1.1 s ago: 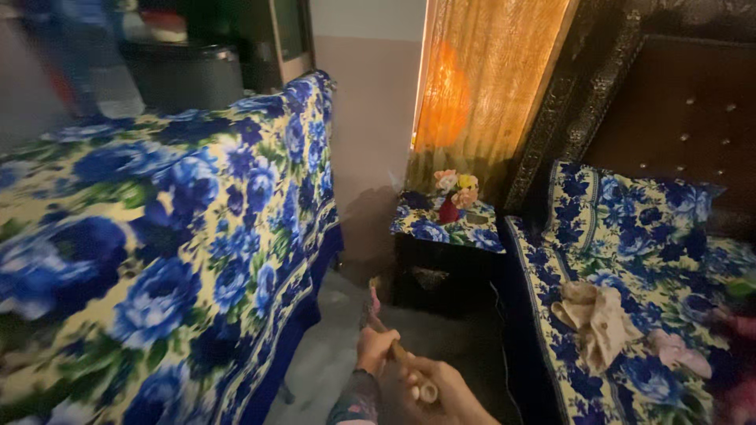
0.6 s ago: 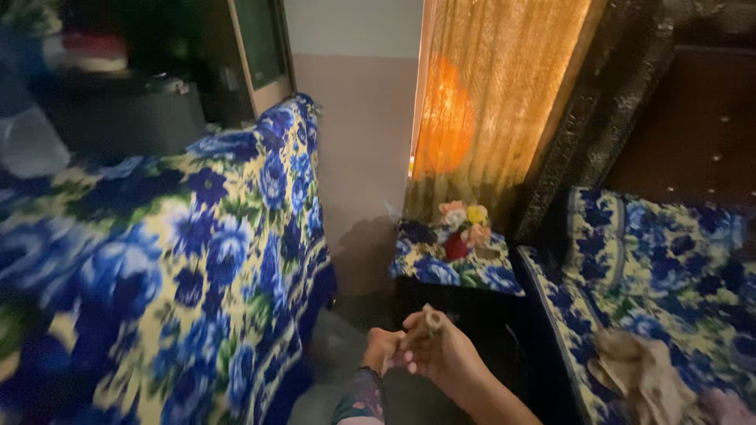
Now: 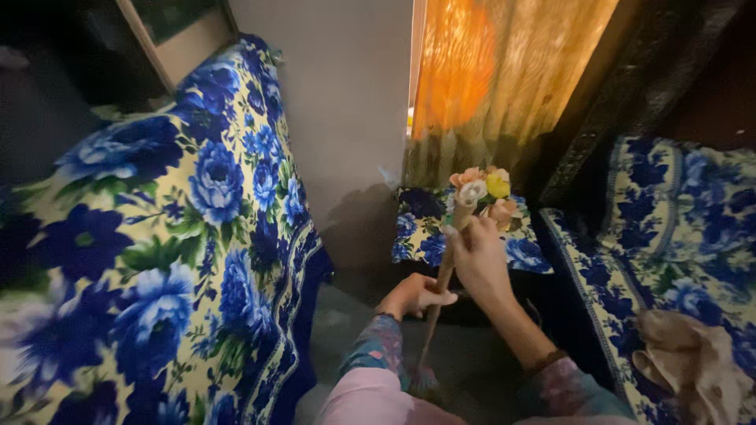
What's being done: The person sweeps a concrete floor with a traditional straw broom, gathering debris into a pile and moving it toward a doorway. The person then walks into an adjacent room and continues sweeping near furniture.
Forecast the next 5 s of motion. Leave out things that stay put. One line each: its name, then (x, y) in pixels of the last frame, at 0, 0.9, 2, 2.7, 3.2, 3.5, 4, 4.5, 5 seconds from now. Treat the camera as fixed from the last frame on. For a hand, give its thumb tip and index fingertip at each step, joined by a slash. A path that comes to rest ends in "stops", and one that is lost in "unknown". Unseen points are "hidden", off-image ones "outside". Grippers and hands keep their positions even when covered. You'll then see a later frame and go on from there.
wooden-handled broom: (436, 305) (439, 271) (420, 253) (437, 256) (432, 251) (427, 263) (449, 255) (453, 259) (454, 234)
left hand: (452, 300)/(443, 302) (439, 272)/(435, 268) (432, 266)/(431, 262) (454, 262)/(452, 259) (446, 262)/(441, 244) (439, 262)/(432, 243) (467, 253)/(463, 247) (466, 257)/(457, 236) (451, 176)/(441, 156)
right hand: (451, 231)/(459, 231) (432, 243)/(439, 238) (428, 254)/(435, 245) (444, 243)/(450, 237) (448, 240)/(454, 225) (448, 233)/(453, 220) (468, 229)/(473, 218) (485, 228)/(489, 220) (477, 165)/(481, 154)

